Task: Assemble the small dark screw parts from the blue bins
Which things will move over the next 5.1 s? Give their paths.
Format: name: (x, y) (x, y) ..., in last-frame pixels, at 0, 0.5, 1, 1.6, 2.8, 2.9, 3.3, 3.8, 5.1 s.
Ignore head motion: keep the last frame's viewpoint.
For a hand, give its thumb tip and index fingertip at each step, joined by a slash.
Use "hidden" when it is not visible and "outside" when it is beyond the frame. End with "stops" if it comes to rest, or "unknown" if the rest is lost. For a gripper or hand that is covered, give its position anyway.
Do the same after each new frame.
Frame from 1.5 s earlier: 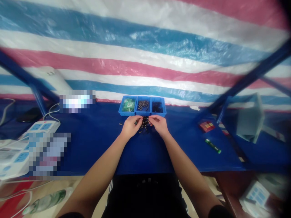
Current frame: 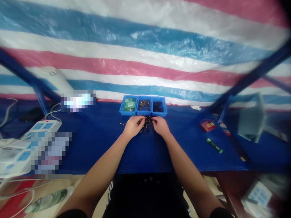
small dark screw part: (152, 121) (151, 118) (148, 119) stops
left hand: (144, 121)/(145, 119) (144, 121)/(145, 119) (148, 125)/(148, 120) (145, 122)/(146, 120) stops
right hand: (154, 121)/(150, 119) (153, 118)/(151, 117) (150, 119)/(148, 118) stops

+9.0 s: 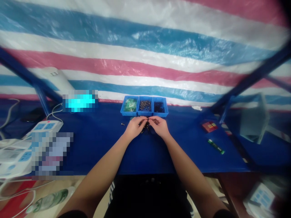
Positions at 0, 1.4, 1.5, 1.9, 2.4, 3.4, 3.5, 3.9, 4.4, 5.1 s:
small dark screw part: (148, 119) (148, 120) (148, 119) (154, 117) (157, 114) hidden hidden hidden hidden hidden
small dark screw part: hidden hidden hidden hidden hidden (154, 122) (154, 122) (153, 123) (151, 120) (148, 119)
right hand: (150, 121)/(149, 118) (150, 121)/(149, 119) (150, 120)/(149, 119) (155, 116)/(154, 115) (159, 114)/(159, 113) (155, 123)/(155, 120) (156, 122)/(154, 120) (155, 124)/(155, 122) (152, 121)/(153, 119) (150, 122)/(151, 118)

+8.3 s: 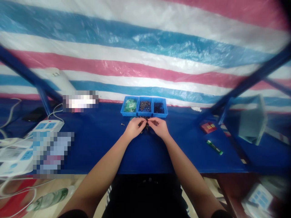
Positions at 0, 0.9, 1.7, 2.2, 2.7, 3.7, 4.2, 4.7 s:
small dark screw part: (147, 121) (148, 121) (147, 120) (147, 120) (148, 121) (151, 118) (155, 114) hidden
left hand: (146, 122)/(146, 122) (146, 123)/(147, 122) (146, 123)/(147, 121) (146, 122)/(147, 121) (147, 123)/(148, 121) (145, 121)/(146, 116) (144, 121)/(147, 118) (144, 122)/(147, 120)
right hand: (149, 123)/(148, 121) (150, 122)/(149, 120) (149, 122)/(148, 120) (149, 122)/(148, 120) (149, 122)/(148, 121) (152, 119)/(151, 118) (157, 116)/(157, 112) (156, 123)/(154, 120)

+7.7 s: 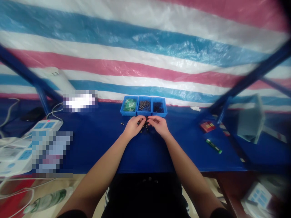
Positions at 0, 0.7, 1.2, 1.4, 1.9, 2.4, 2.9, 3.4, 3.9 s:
small dark screw part: (147, 119) (146, 119) (146, 119) (147, 118) (147, 119) (148, 119) (147, 120) (149, 118) (153, 116)
right hand: (149, 121)/(148, 118) (149, 121)/(148, 118) (148, 121)/(148, 118) (149, 121)/(148, 118) (149, 121)/(148, 118) (148, 121)/(148, 119) (148, 121)/(147, 121) (150, 119)/(150, 120) (154, 116)/(154, 116)

